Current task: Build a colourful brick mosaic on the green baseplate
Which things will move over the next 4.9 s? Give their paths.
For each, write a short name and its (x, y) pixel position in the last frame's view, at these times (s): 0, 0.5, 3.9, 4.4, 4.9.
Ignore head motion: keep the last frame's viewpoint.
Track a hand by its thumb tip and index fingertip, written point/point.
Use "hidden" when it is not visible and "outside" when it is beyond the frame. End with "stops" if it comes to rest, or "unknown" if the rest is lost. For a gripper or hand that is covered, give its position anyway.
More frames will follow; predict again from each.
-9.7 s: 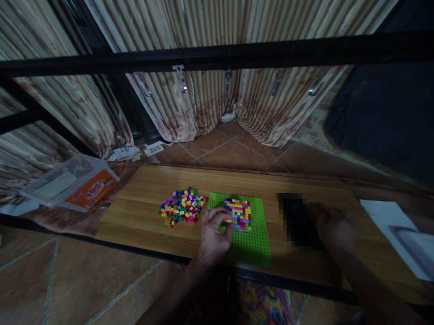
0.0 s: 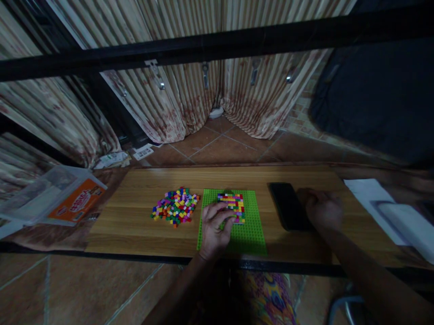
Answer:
left hand: (233, 218)/(235, 215) (234, 228)/(237, 213) (183, 209)/(181, 205) (184, 208)/(185, 204) (180, 207)/(185, 201)

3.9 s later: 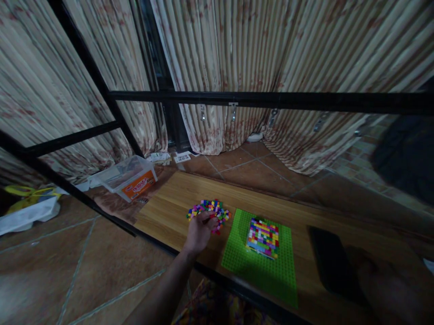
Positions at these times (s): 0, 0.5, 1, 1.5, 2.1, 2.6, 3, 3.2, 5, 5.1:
small red brick: hidden (216, 216) (212, 213) (235, 227) (274, 251) (273, 251) hidden hidden hidden hidden
left hand: (218, 218)/(217, 214) (218, 217)/(219, 215) (213, 216)/(218, 212) (235, 229)/(238, 225) (272, 248)/(277, 248) (272, 248)/(277, 248) (270, 247)/(275, 247) (271, 252)/(278, 247) (178, 222)/(180, 209) (179, 214)/(181, 204)

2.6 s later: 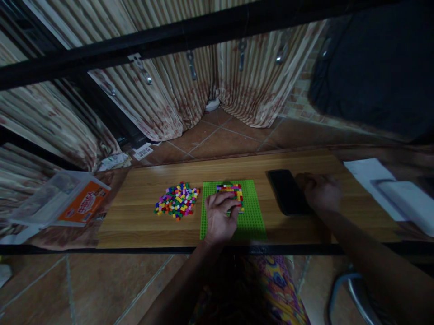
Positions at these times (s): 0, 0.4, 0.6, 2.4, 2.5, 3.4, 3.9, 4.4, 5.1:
small red brick: hidden hidden hidden hidden hidden (188, 224) (245, 208) (242, 205) (245, 203)
left hand: (238, 207)/(242, 205) (236, 207)/(240, 204) (237, 211)/(241, 204) (146, 223)/(144, 211) (145, 216)/(145, 205) (147, 208)/(151, 201) stops

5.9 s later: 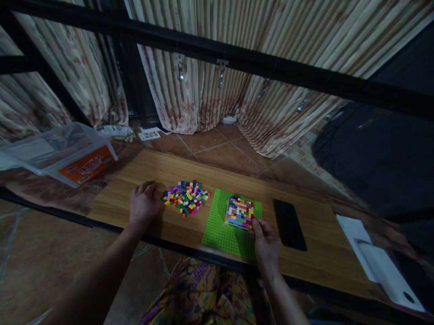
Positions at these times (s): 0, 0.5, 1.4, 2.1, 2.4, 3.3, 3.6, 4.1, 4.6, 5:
small purple brick: hidden hidden (183, 213) (249, 222) (249, 223) (250, 225) (251, 225) hidden hidden hidden
right hand: (255, 220)/(253, 221) (212, 233)/(209, 231) (186, 221)/(182, 218) (255, 228)/(250, 225) (254, 228)/(249, 225) (254, 227)/(251, 226) (253, 228)/(251, 226) (258, 217)/(256, 215) (253, 221)/(253, 217) (244, 223)/(245, 216)

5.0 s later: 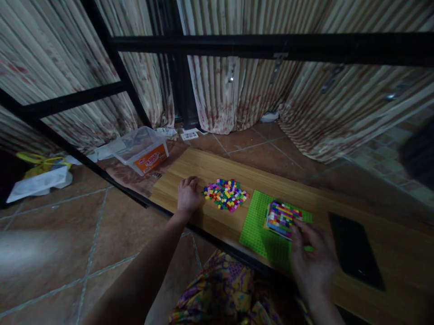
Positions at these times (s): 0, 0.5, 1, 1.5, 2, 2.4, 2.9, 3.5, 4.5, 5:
small magenta brick: hidden (229, 209) (229, 211) (262, 236) (299, 237) (297, 234) (295, 231) (291, 231) (293, 233) (296, 234)
right hand: (292, 230)/(292, 222) (232, 213)/(229, 210) (233, 215)/(229, 213) (264, 243)/(259, 237) (301, 242)/(300, 241) (301, 241)/(299, 237) (303, 241)/(296, 233) (296, 237)/(292, 232) (298, 237)/(294, 236) (312, 244)/(310, 240)

